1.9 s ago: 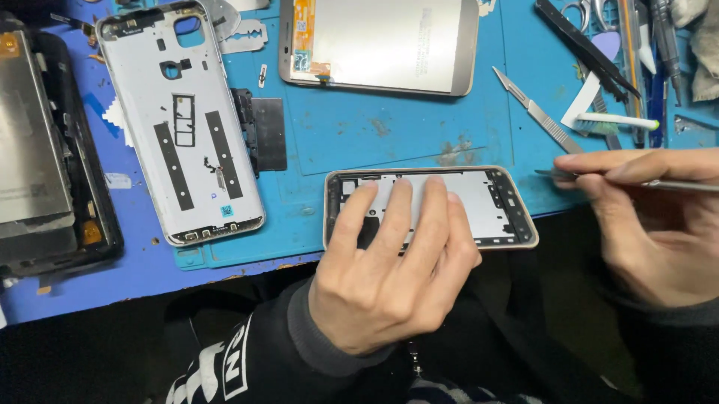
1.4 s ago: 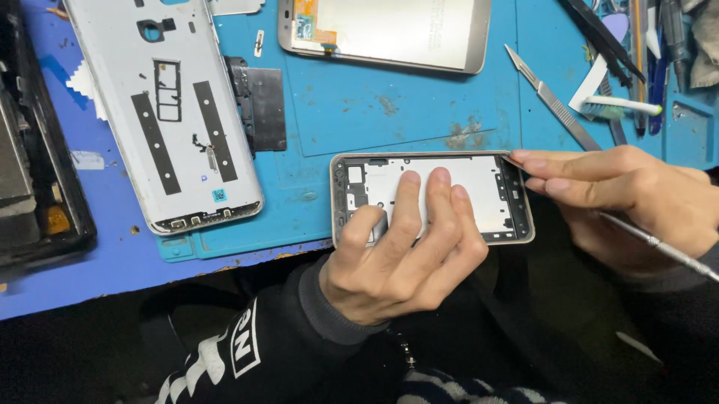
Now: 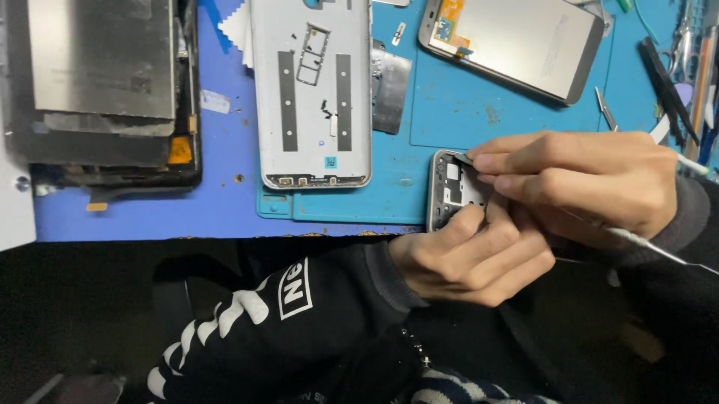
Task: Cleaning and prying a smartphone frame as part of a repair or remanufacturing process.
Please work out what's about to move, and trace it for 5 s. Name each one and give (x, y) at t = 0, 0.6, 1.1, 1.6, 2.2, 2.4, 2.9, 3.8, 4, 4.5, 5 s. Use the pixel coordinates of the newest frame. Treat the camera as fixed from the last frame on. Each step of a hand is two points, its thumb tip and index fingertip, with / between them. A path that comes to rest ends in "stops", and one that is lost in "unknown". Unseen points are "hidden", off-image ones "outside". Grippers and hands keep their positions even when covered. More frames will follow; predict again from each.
smartphone frame with silver inner plate: (511, 204) (502, 208) (495, 212) (491, 211) (500, 213) (498, 217) (514, 212) (505, 207) (503, 202) (503, 205) (520, 228)
double-ended metal pry tool: (595, 223) (579, 215) (573, 207) (577, 213) (612, 228) (689, 225) (615, 186) hidden hidden hidden (658, 174)
small white and green toothbrush: (697, 168) (697, 168) (697, 168) (697, 168) (697, 168) (697, 168) (697, 168) (494, 163) (484, 158) (492, 172) (609, 219)
left hand: (530, 241)/(507, 234) (521, 242)/(497, 239) (511, 239)/(492, 241) (517, 245)/(500, 244) (515, 247)/(494, 237) (518, 234)/(509, 224) (534, 250)/(535, 213) (518, 241)/(504, 228) (517, 237)/(497, 233) (529, 246)/(510, 216) (550, 273)/(539, 225)
right hand: (526, 207)/(522, 184) (516, 197)/(514, 182) (505, 208)/(499, 188) (485, 190)/(500, 180) (526, 211)/(533, 192) (637, 210)/(630, 200) (659, 218)/(658, 192) (509, 182)/(486, 155) (490, 181)/(476, 158) (526, 202)/(501, 169) (608, 234)/(583, 211)

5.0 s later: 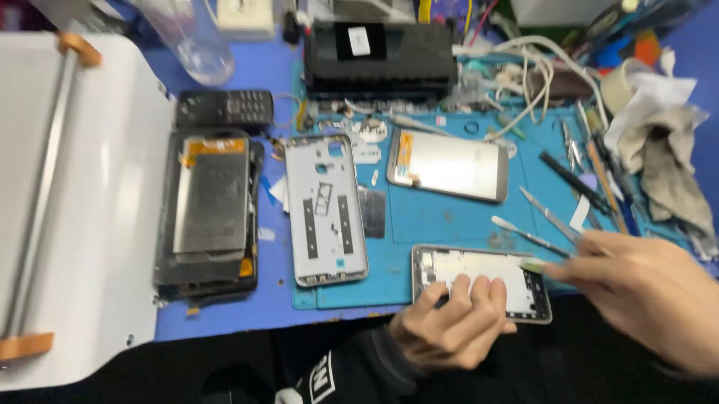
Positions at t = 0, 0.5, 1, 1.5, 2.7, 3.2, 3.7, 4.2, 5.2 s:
smartphone frame with silver inner plate: (481, 284) (476, 279) (475, 282) (475, 272) (479, 259) (476, 257) (472, 261) (467, 264) (468, 269)
small white and green toothbrush: (556, 272) (530, 253) (516, 259) (569, 313) (489, 288) (498, 289) (615, 305) (586, 201) hidden
left hand: (511, 314)/(493, 280) (506, 313)/(493, 280) (504, 311)/(494, 280) (500, 305)/(496, 274) (463, 283)/(466, 250) (445, 278)/(465, 248) (452, 292)/(465, 249) (466, 305)/(441, 241) (429, 312)/(395, 223)
right hand: (573, 287)/(545, 270) (544, 277)/(519, 261) (550, 266)/(522, 249) (600, 310)/(575, 296) (538, 304)/(493, 285) (542, 306)/(497, 286) (606, 328)/(576, 310) (590, 219)/(583, 208) (534, 317)/(514, 235)

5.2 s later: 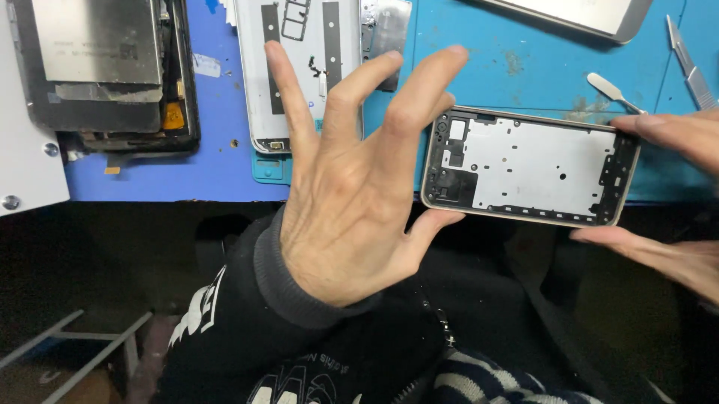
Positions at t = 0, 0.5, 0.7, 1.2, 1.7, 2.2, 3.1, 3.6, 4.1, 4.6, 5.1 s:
smartphone frame with silver inner plate: (531, 166) (533, 165) (533, 164) (542, 170) (542, 259) (481, 261) (474, 268) (477, 261) (496, 290) (541, 277) (527, 301)
double-ended metal pry tool: (643, 113) (643, 113) (643, 113) (643, 113) (643, 113) (643, 113) (643, 113) (643, 113) (643, 113) (664, 159) outside
small white and green toothbrush: hidden hidden hidden outside outside (566, 195) (542, 181) (483, 135) outside outside outside
left hand: (454, 221)/(436, 71) (468, 221)/(436, 78) (470, 219)/(437, 82) (631, 246)/(663, 203) (544, 342)/(568, 347) (453, 309)/(464, 315) (445, 309)/(447, 318) (445, 304)/(447, 315) (475, 341)/(481, 355) (533, 336)/(552, 337) (501, 328)/(495, 334)
right hand: (590, 235)/(626, 120) (595, 239)/(632, 129) (597, 240)/(635, 129) outside outside (588, 203)/(553, 165) (575, 188)/(507, 163) (543, 166)/(484, 137) outside (686, 207)/(711, 179) (691, 212)/outside

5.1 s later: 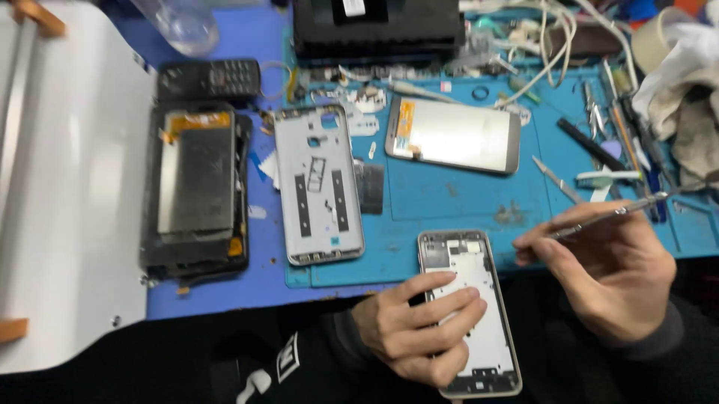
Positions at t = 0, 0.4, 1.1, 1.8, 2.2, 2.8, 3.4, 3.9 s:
smartphone frame with silver inner plate: (469, 314) (454, 307) stops
double-ended metal pry tool: (601, 215) (550, 266) (526, 302) (537, 254) (655, 235) (563, 226) (510, 285) (503, 314)
right hand: (549, 245)/(571, 218) (489, 249)/(513, 241) (482, 267)/(471, 256) (496, 248)/(501, 244) (670, 248)/(657, 237) (512, 231)/(514, 228) (458, 257)/(464, 255) (459, 261)/(459, 256)

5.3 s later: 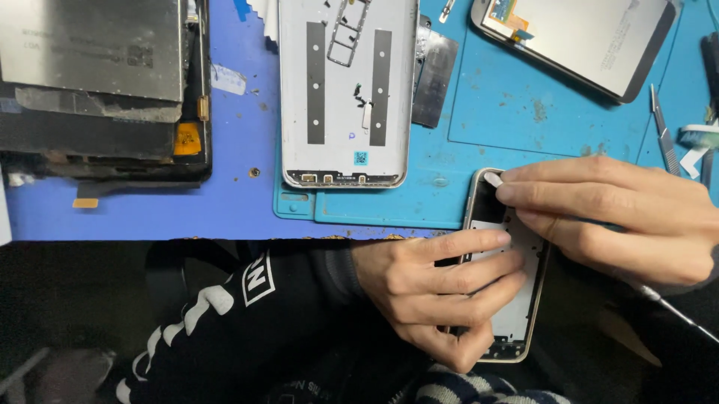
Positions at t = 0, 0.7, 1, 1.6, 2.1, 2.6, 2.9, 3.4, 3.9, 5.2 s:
smartphone frame with silver inner plate: (503, 265) (504, 267) (504, 269) (505, 271) (493, 274) (601, 263) (612, 245) (606, 246) (611, 249) (599, 249)
double-ended metal pry tool: (618, 273) (627, 258) (632, 247) (625, 250) (702, 195) outside outside outside outside outside
left hand: (481, 307)/(477, 316) (477, 307)/(472, 315) (477, 309)/(469, 316) (478, 312)/(474, 316) (446, 351)/(492, 383) (586, 312)/(620, 297) (595, 300)/(633, 277) (610, 295)/(631, 273) (618, 295)/(634, 276) (603, 297)/(622, 275)
right hand: (532, 225)/(530, 213) (545, 222)/(537, 210) (535, 206)/(542, 208) (528, 199)/(542, 204) (608, 172)/(620, 172) (690, 185)/outside (668, 211)/(716, 221) (651, 207)/(716, 214) (635, 214)/(681, 217) (639, 204)/(697, 212)

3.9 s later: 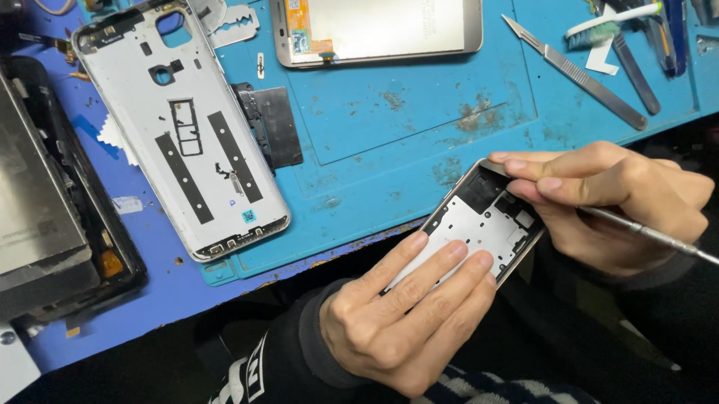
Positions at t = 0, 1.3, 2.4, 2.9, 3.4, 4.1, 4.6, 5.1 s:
smartphone frame with silver inner plate: (455, 252) (448, 255) (431, 255) (425, 253) stops
double-ended metal pry tool: (620, 221) (616, 203) (609, 196) (622, 203) (603, 181) (607, 189) (579, 209) (682, 125)
left hand: (473, 295)/(482, 271) (462, 301)/(474, 274) (431, 291)/(443, 279) (425, 290)/(436, 280) (418, 287)/(432, 282) (417, 288)/(435, 283) (422, 293)/(435, 285) (428, 293)/(439, 289)
right hand: (522, 188)/(549, 181) (515, 179)/(557, 174) (518, 181)/(552, 167) (529, 178)/(561, 169) (517, 184)/(539, 168) (519, 190)/(537, 183) (501, 200)/(513, 185) (637, 137)/(635, 153)

